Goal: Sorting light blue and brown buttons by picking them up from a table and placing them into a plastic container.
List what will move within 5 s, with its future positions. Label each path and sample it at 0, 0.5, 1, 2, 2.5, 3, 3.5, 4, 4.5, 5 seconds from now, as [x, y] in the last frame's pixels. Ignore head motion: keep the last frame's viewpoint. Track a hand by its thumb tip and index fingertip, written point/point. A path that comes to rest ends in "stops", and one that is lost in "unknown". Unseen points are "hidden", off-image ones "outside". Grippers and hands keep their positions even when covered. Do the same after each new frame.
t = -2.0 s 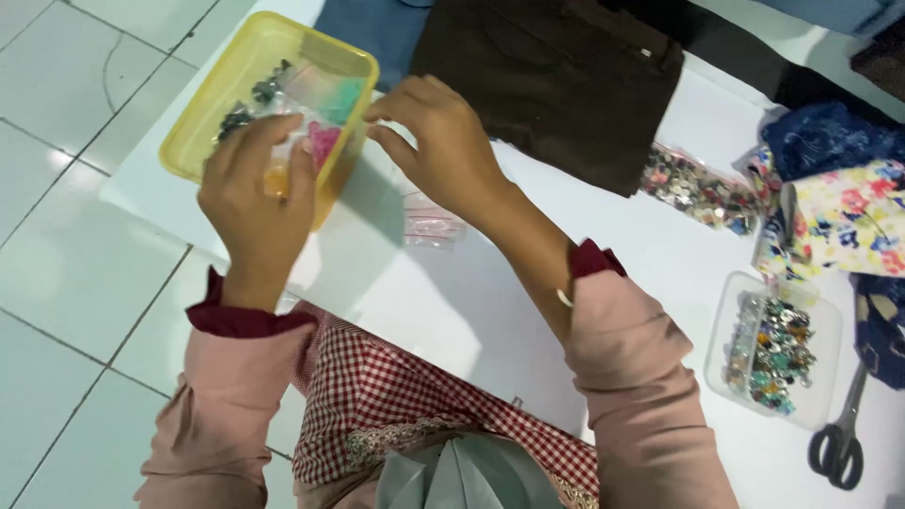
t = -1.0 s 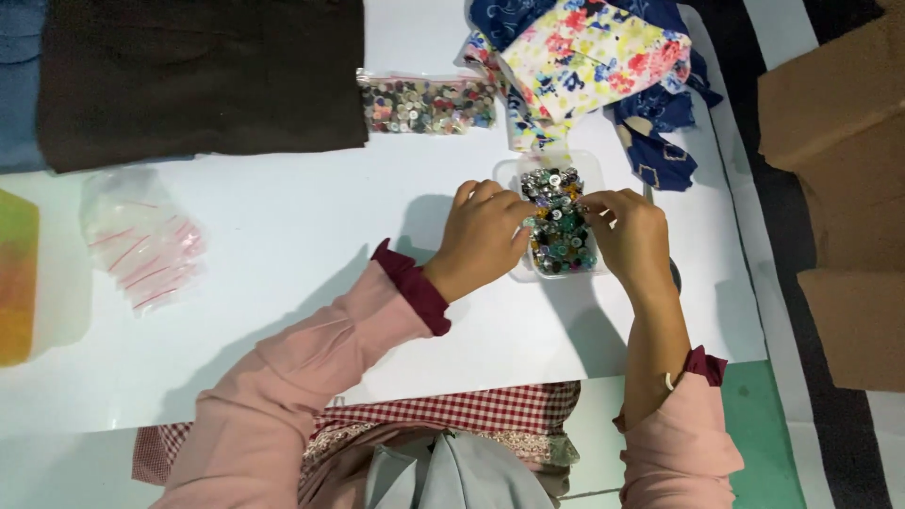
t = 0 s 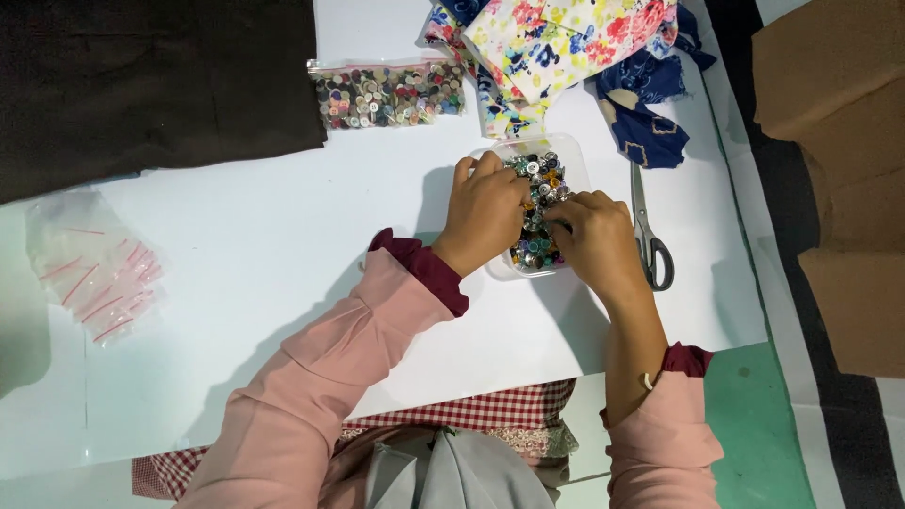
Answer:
light blue button: hidden hidden [438, 221] [342, 206] stops
light blue button: hidden hidden [447, 216] [362, 212] stops
light blue button: hidden hidden hidden hidden hidden hidden hidden [480, 212] [337, 231] [342, 224]
light blue button: hidden hidden hidden hidden hidden hidden hidden hidden [383, 225] [362, 220]
left hand: [517, 203]/[522, 202] [546, 224]/[553, 196] [442, 224]/[439, 211] [333, 208]/[336, 207] [422, 233]/[429, 226] [508, 217]/[502, 226] [511, 221]/[509, 229] [471, 221]/[477, 211] [335, 238]/[336, 222] [334, 231]/[334, 214]
right hand: [558, 226]/[548, 219] [555, 215]/[558, 202] [443, 225]/[442, 208] [369, 216]/[355, 203] [535, 230]/[524, 218] [540, 247]/[533, 232] [537, 237]/[532, 224] [526, 222]/[521, 209] [390, 226]/[387, 221] [374, 225]/[374, 217]

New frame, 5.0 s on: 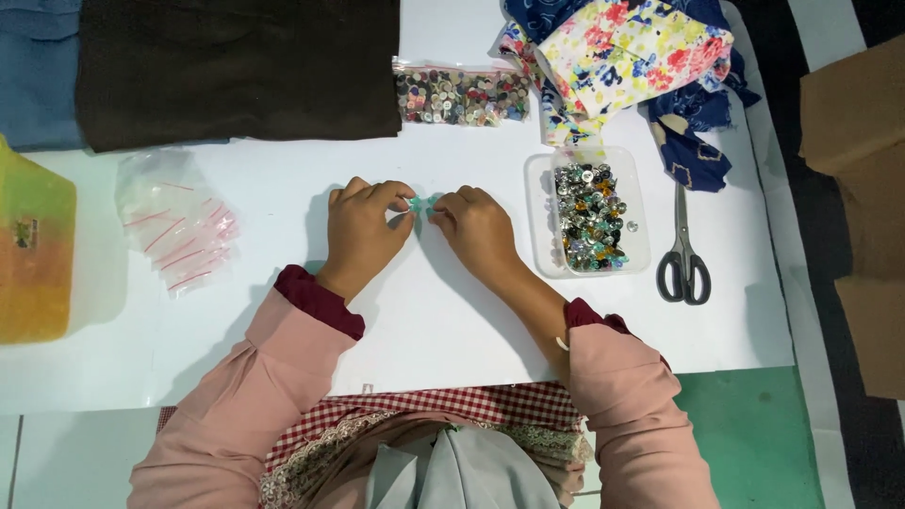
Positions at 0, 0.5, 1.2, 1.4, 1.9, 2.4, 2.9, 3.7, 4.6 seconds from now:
light blue button: hidden hidden hidden hidden hidden hidden [523, 221] [411, 215] hidden
left hand: [404, 215]/[409, 199] [452, 228]/[462, 215] [583, 240]/[593, 235] [578, 227]/[578, 234] [583, 229]/[584, 238] [586, 231]/[588, 233] [521, 229]/[528, 219] [409, 224]/[410, 212] [477, 234]/[491, 221]
right hand: [441, 214]/[442, 207] [516, 220]/[515, 211] [613, 250]/[606, 241] [612, 249]/[606, 241] [611, 246]/[608, 240] [613, 241]/[612, 234] [595, 232]/[602, 219] [430, 227]/[433, 215] [601, 213]/[598, 198]

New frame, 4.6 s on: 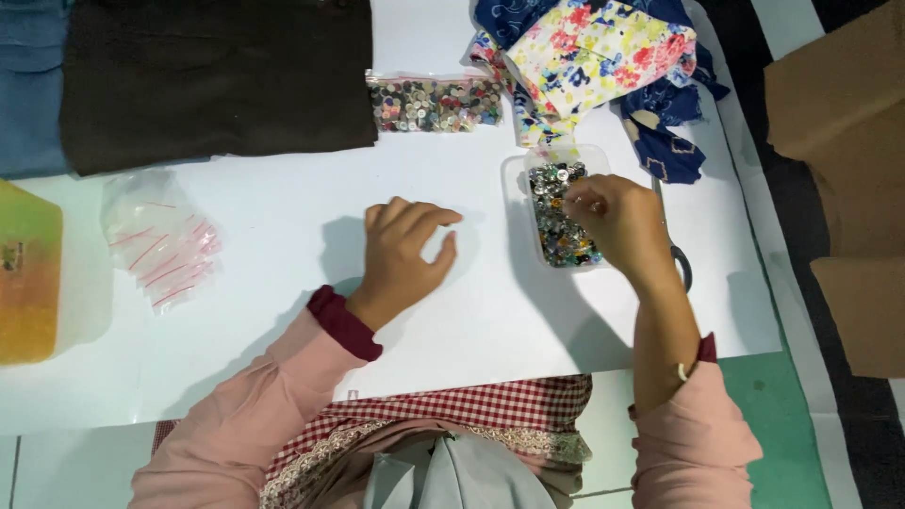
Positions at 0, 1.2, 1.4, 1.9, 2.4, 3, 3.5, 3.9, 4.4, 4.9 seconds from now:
light blue button: hidden hidden hidden hidden hidden [470, 229] [387, 238] [390, 234] stops
left hand: [448, 236]/[460, 222] [567, 239]/[575, 242] [570, 241]/[578, 238] [569, 237]/[579, 231] [590, 234]/[587, 226] [467, 232]/[468, 224] [385, 246]/[379, 236] [381, 242]/[380, 235] [291, 244]/[284, 228] [128, 264]/[77, 222]
right hand: [572, 209]/[566, 195] [614, 240]/[607, 236] [610, 243]/[606, 232] [609, 242]/[606, 235] [605, 242]/[606, 230] [504, 222]/[517, 210] [406, 245]/[409, 234] [406, 241]/[409, 235] [360, 252]/[367, 246] [165, 245]/[138, 233]

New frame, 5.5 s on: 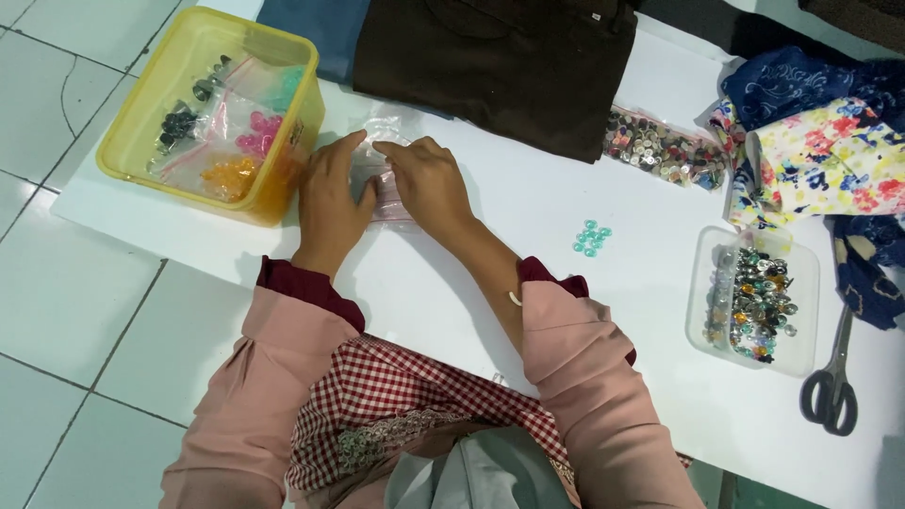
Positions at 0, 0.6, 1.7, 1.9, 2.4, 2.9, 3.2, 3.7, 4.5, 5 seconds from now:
small clear zip bag: [379, 167] [531, 184] [581, 201] [585, 202] [580, 198] stops
left hand: [371, 182]/[363, 132] [529, 189]/[534, 180] [609, 227]/[585, 191] [606, 226]/[607, 177] [594, 210]/[603, 175] [598, 207]/[591, 168] [599, 209]/[591, 172] stops
right hand: [398, 164]/[380, 148] [551, 187]/[556, 148] [601, 202]/[590, 191] [604, 203]/[594, 194] [619, 190]/[617, 181] [616, 236]/[595, 212] [609, 233]/[595, 214] [627, 198]/[626, 180] [617, 229]/[610, 215] [600, 237]/[593, 217]

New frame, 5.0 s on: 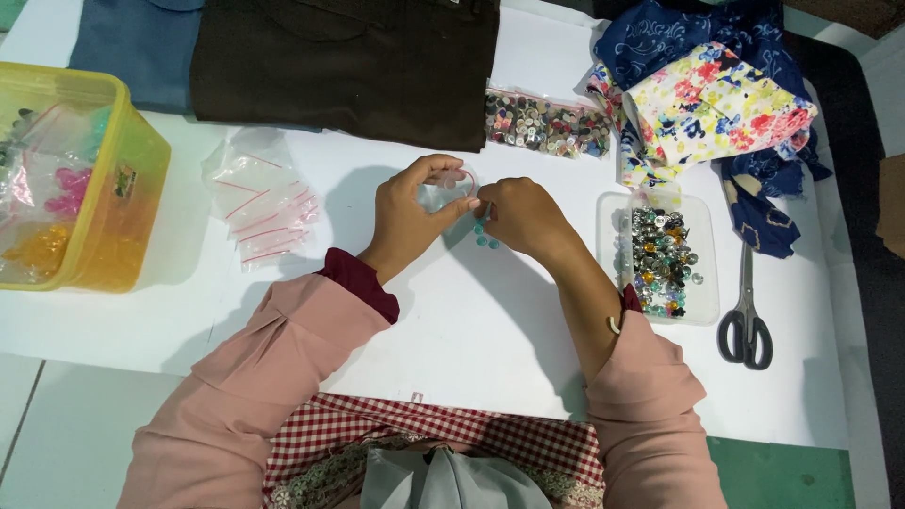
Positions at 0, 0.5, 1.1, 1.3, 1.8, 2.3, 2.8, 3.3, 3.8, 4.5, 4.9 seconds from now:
right hand: [494, 224]/[484, 205] [475, 178]/[478, 158] [515, 208]/[499, 191] [511, 235]/[482, 208] [497, 232]/[480, 211] [493, 183]/[486, 163] [495, 173]/[495, 158] [488, 247]/[478, 238] [500, 189]/[501, 172] [468, 179]/[473, 161] [466, 202]/[470, 191]

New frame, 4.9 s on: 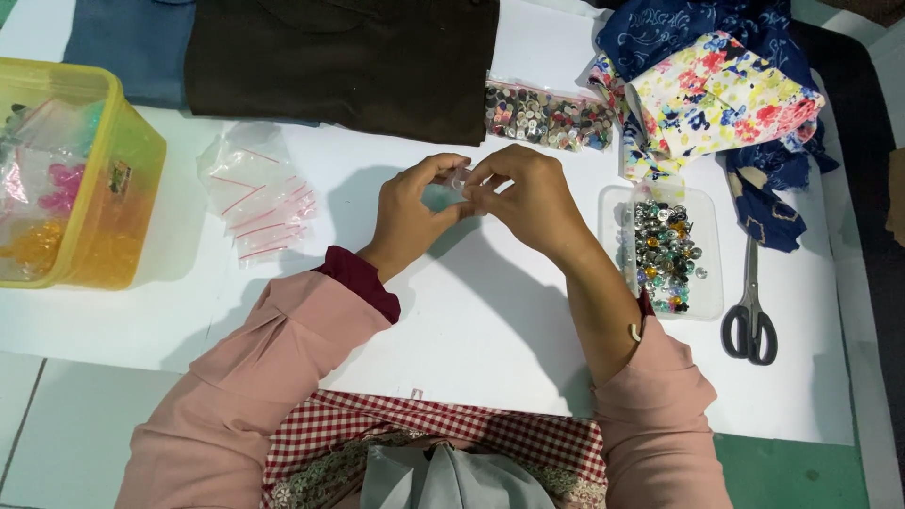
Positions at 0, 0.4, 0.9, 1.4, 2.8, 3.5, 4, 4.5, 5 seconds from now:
small clear zip bag: [454, 187] [458, 195] [428, 185] [312, 216] [66, 140] [54, 142] hidden hidden hidden
left hand: [477, 205]/[463, 165] [467, 177]/[459, 160] [430, 147]/[429, 149] [304, 180]/[303, 177] [48, 141]/[58, 136] [377, 150]/[389, 140] [630, 247]/[643, 236] [659, 239]/[670, 234] [652, 242]/[663, 238]
right hand: [466, 195]/[470, 184] [482, 175]/[473, 155] [441, 207]/[433, 162] [360, 245]/[353, 212] [133, 112]/[130, 134] [405, 211]/[393, 200] [714, 252]/[705, 238] [685, 265]/[680, 247] [680, 273]/[676, 254]

